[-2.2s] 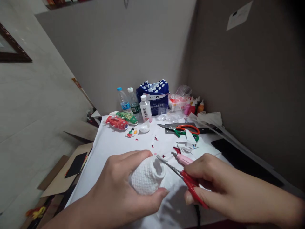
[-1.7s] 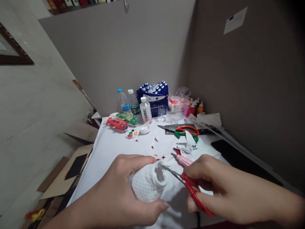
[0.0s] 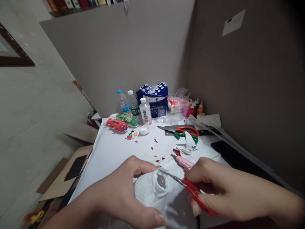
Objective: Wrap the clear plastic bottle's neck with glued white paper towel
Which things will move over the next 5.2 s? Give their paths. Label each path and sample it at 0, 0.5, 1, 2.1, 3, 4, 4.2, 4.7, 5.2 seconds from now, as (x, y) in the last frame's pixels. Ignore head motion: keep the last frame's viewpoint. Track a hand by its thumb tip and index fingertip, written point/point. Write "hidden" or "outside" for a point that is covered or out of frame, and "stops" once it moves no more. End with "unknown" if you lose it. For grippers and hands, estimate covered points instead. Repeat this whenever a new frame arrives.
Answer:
plastic bottle wrapped in white paper towel: (149, 191) (152, 198) (152, 199) (152, 200) (152, 204) (143, 190) (144, 189) (145, 185) (147, 176)
small red-handled scissors: (188, 186) (190, 188) (192, 192) (188, 187) (187, 191) (182, 183) (182, 189) (182, 189) (179, 184)
left hand: (160, 228)/(163, 200) outside/(164, 212) outside/(167, 213) outside/(163, 215) outside/(166, 220) (158, 216)/(155, 198) (158, 211)/(157, 193) (158, 193)/(157, 172) (160, 181)/(157, 163)
right hand: (195, 202)/(196, 207) (203, 204)/(202, 209) (205, 208)/(207, 207) (198, 198)/(198, 216) (196, 203)/(192, 220) (184, 204)/(198, 211) (184, 211)/(196, 215) (182, 208)/(195, 211) (177, 202)/(191, 207)

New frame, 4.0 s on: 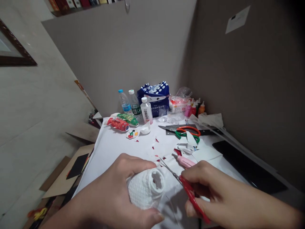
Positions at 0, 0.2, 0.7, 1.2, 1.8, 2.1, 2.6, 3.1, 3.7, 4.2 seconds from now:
plastic bottle wrapped in white paper towel: (144, 190) (146, 189) (147, 184) (148, 176) (149, 169) (149, 169) (150, 168) (152, 176) (149, 188) (150, 189)
small red-handled scissors: (183, 183) (183, 189) (183, 189) (181, 184) (178, 180) (176, 179) (177, 179) (181, 180) (187, 184) (187, 185)
left hand: (159, 216)/(157, 198) (160, 211)/(158, 193) (159, 193)/(158, 172) (161, 181)/(158, 163) (158, 170)/(154, 155) (159, 170)/(154, 155) (159, 169)/(153, 156) (161, 179)/(158, 161) (165, 194)/(163, 172) (165, 195)/(167, 171)
right hand: (186, 204)/(200, 211) (186, 212)/(198, 215) (184, 209)/(197, 211) (179, 202)/(192, 207) (179, 196)/(190, 201) (174, 196)/(190, 201) (175, 192)/(190, 203) (185, 191)/(196, 196) (191, 194)/(201, 204) (190, 198)/(195, 202)

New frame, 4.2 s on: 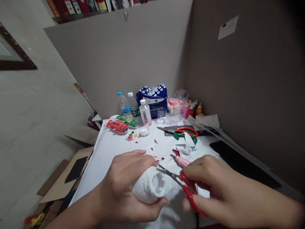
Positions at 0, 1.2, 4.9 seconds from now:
plastic bottle wrapped in white paper towel: (147, 186) (144, 189) (141, 218)
small red-handled scissors: (183, 183) (183, 184) (178, 199)
left hand: (162, 191)/(163, 168) (159, 204)/(161, 169) outside
right hand: (186, 194)/(190, 198) (188, 194)/(196, 204) (191, 209)/(198, 207)

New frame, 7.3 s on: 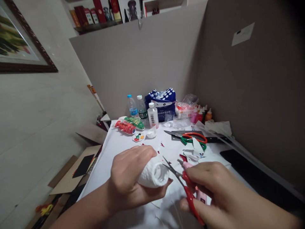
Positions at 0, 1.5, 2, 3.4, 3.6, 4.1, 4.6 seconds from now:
plastic bottle wrapped in white paper towel: (151, 173) (152, 172) (152, 170) (146, 169) (146, 171) (147, 172) (149, 178)
small red-handled scissors: hidden hidden (187, 191) (181, 192) (181, 192) (181, 192) (184, 193)
left hand: (168, 180)/(161, 159) (170, 181)/(161, 158) (169, 178)/(158, 155) (154, 159)/(146, 155) (153, 160)/(145, 155) (154, 162)/(147, 156) (158, 164)/(153, 162)
right hand: (186, 197)/(193, 203) (186, 185)/(201, 202) (180, 200)/(189, 210) (169, 199)/(183, 212) (172, 197)/(184, 212) (169, 199)/(183, 207) (181, 197)/(187, 204)

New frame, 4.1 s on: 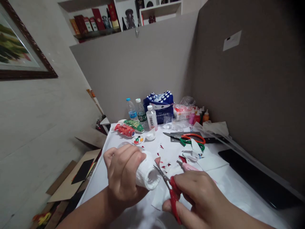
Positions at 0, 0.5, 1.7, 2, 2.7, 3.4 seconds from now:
plastic bottle wrapped in white paper towel: (145, 173) (146, 179) (148, 184) (147, 180) (145, 173) (140, 167)
small red-handled scissors: (172, 188) (173, 188) (175, 187) (182, 153) (198, 146) (199, 152)
pink hot glue gun: (192, 169) (192, 169) (192, 169) (192, 169) (192, 169) (196, 179)
left hand: (151, 163)/(144, 158) (155, 165)/(150, 163) (162, 178)/(157, 167) (160, 179)/(156, 166) (156, 174)/(154, 160) (150, 166)/(146, 156)
right hand: (167, 200)/(181, 207) (178, 197)/(184, 204) (183, 193)/(191, 203) (184, 155)/(191, 165) (202, 146)/(208, 153) (206, 191)/(204, 183)

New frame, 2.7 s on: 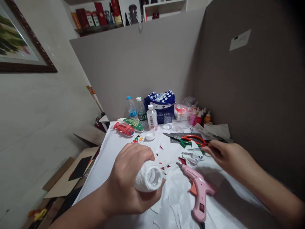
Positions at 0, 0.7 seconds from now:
plastic bottle wrapped in white paper towel: (146, 176) (141, 170)
small red-handled scissors: (204, 149) (205, 157)
left hand: (158, 177)/(156, 163) (152, 169)/(148, 158)
right hand: (204, 149)/(211, 156) (207, 196)/(206, 187)

